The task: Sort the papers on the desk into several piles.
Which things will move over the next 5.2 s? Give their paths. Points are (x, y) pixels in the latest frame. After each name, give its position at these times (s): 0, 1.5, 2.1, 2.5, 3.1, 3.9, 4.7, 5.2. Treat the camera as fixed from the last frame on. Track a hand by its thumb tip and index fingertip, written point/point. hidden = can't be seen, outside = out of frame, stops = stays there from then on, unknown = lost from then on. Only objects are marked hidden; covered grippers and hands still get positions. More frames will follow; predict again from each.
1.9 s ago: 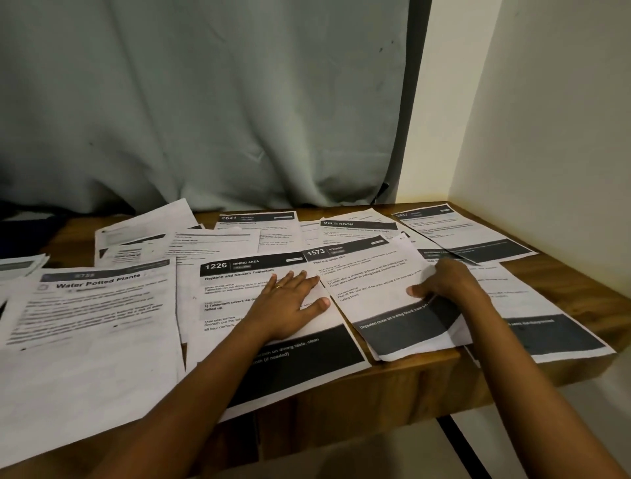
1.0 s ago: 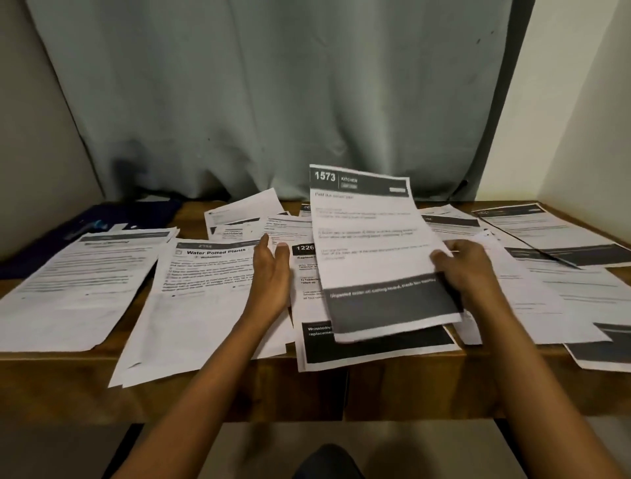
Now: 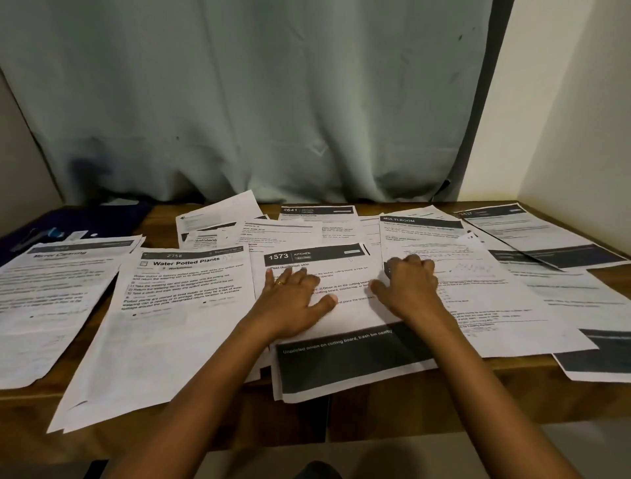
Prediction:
sheet numbered 1573 with dark bands: (340, 311) (338, 298) stops
white sheet with short text: (278, 239) (282, 213) (286, 181) (281, 131) (98, 245) (41, 303) (30, 309) (30, 312)
left hand: (331, 294)/(320, 271) (305, 272)/(290, 253) (306, 272)/(291, 253) (212, 204)/(217, 205) outside outside (24, 340)/(22, 312) (27, 347)/(20, 316)
right hand: (370, 277)/(386, 268) (298, 191)/(313, 191) (311, 188)/(320, 180) (298, 159)/(304, 153) (130, 253)/(139, 237) (38, 314)/(105, 253) (53, 311)/(67, 281) (88, 287)/(96, 262)

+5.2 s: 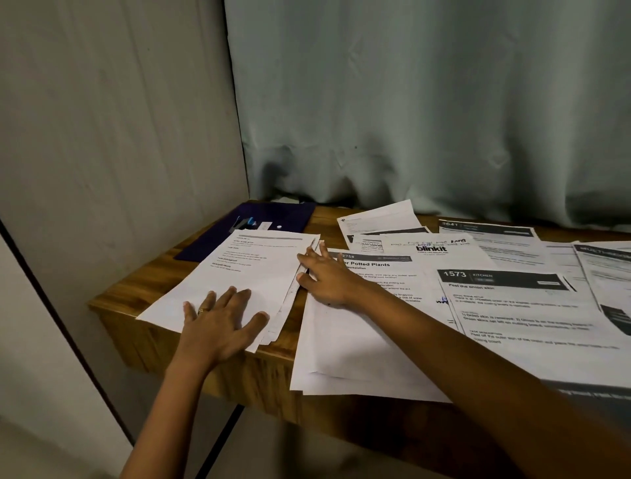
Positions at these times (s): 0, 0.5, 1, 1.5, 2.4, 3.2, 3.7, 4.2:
white sheet with short text: (240, 281) (232, 291) (221, 298) (221, 299) (235, 281) stops
sheet numbered 2641 with dark bands: (498, 244) (498, 244) (498, 244) (498, 244) (498, 244) (498, 244) (500, 235) (628, 123)
left hand: (264, 312)/(248, 285) (258, 311)/(243, 288) (274, 298)/(266, 268) (273, 297)/(267, 267) (375, 259)/(367, 238) (420, 276)/(408, 258) (437, 283)/(426, 261) (394, 254)/(373, 243)
right hand: (298, 272)/(299, 251) (293, 267)/(295, 245) (282, 266)/(287, 247) (282, 266)/(286, 244) (415, 246)/(415, 243) (506, 252)/(539, 242) (541, 244)/(549, 244) outside

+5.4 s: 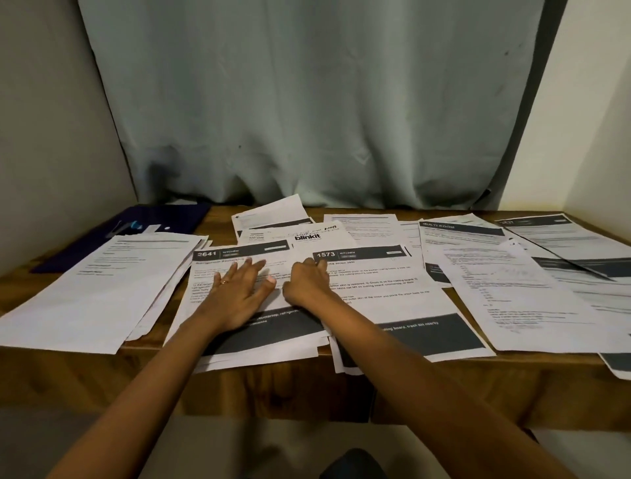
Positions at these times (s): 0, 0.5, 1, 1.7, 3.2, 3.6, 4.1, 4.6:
white sheet with paragraphs: (365, 229) (365, 229) (365, 227) (387, 157) (254, 298) (247, 300) stops
blinkit sheet with handwriting: (308, 243) (308, 243) (308, 243) (308, 243) (308, 243) (307, 246) (304, 245) (326, 194)
left hand: (277, 276)/(265, 258) (315, 250)/(306, 232) (340, 271)/(329, 251) (338, 272)/(329, 252) (274, 254)/(262, 235) (288, 267)/(280, 251) stops
right hand: (286, 280)/(295, 266) (361, 239)/(366, 234) (387, 242)/(403, 234) (426, 158)/(429, 161) (299, 283)/(298, 272) (330, 234)/(340, 229) (337, 229)/(345, 229) (365, 169)/(366, 169)

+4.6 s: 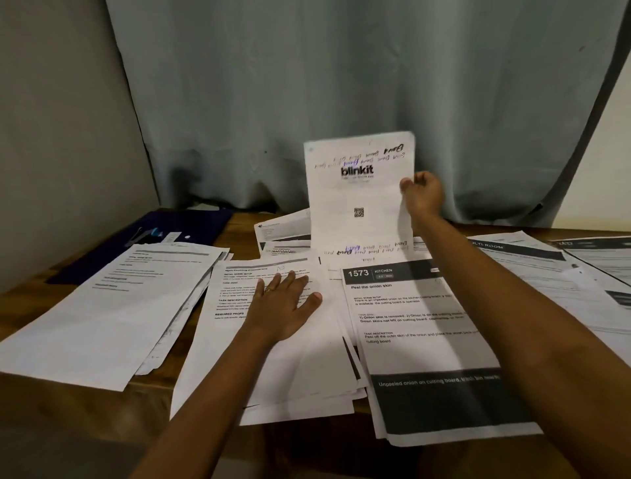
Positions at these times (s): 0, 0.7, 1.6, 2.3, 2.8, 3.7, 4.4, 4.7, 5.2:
blinkit sheet with handwriting: (360, 207) (294, 202) (118, 309) (129, 301) stops
text sheet with pen scribbles: hidden hidden (314, 254) (314, 254) (306, 252) (309, 249) (317, 242) (322, 225) (385, 153)
left hand: (316, 292)/(306, 274) (231, 250)/(194, 201) (123, 351)/(126, 305) (172, 285)/(171, 270) (296, 289)/(290, 264) (298, 298)/(292, 271) (302, 303)/(294, 274) (305, 303)/(293, 275) (316, 253)/(299, 235)
right hand: (406, 181)/(408, 180) (353, 200)/(350, 190) (185, 279)/(206, 261) (235, 250)/(248, 246) (332, 259)/(349, 254) (338, 255)/(342, 247) (346, 236)/(352, 231) (362, 210)/(363, 207) (445, 135)/(442, 139)

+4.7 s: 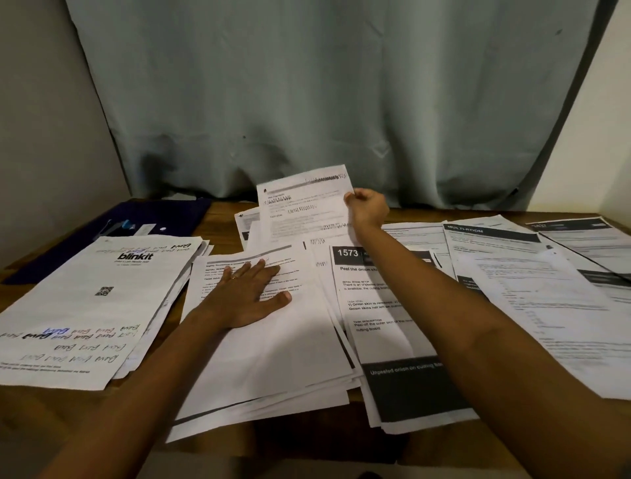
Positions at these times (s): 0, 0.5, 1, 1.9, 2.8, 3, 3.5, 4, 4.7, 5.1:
text sheet with pen scribbles: (306, 212) (369, 137) (429, 238) (607, 265) outside outside (625, 261) stops
zepto sheet with QR code: hidden (309, 244) (309, 244) (309, 244) (309, 244) (309, 244) (309, 244) (309, 244) (299, 246) (304, 206)
left hand: (291, 293)/(278, 265) (301, 241)/(282, 224) (357, 199)/(335, 199) (545, 276)/(525, 256) outside/(581, 324) (620, 373)/(581, 325) (565, 295)/(538, 260) (348, 270)/(324, 248) (309, 275)/(293, 253) (308, 271)/(293, 250)
right hand: (346, 196)/(347, 194) (430, 117)/(427, 122) (489, 201)/(489, 200) outside outside outside (586, 256)/(574, 230) (384, 244)/(381, 250) (334, 254)/(345, 249) (348, 200)/(353, 201)

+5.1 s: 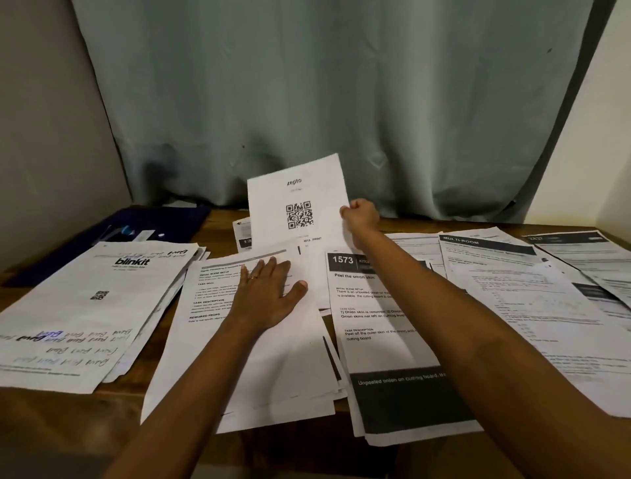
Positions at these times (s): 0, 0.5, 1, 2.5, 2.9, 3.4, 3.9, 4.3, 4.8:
zepto sheet with QR code: (300, 215) (382, 128) (398, 241) outside outside outside outside stops
white sheet with few text lines: hidden (326, 213) (403, 342) (457, 332) (472, 325) (472, 325) (472, 325) (454, 319) (475, 304)
left hand: (301, 280)/(288, 259) (303, 243)/(284, 229) (334, 241)/(318, 227) (495, 321)/(461, 278) (529, 329)/(492, 284) (528, 337)/(490, 293) (424, 305)/(386, 276) (416, 308)/(380, 283) (429, 297)/(388, 277)
right hand: (344, 210)/(348, 212) (428, 154)/(428, 157) (451, 233)/(451, 235) outside outside outside (491, 286)/(491, 294) (435, 304)/(458, 291) (470, 281)/(469, 265)

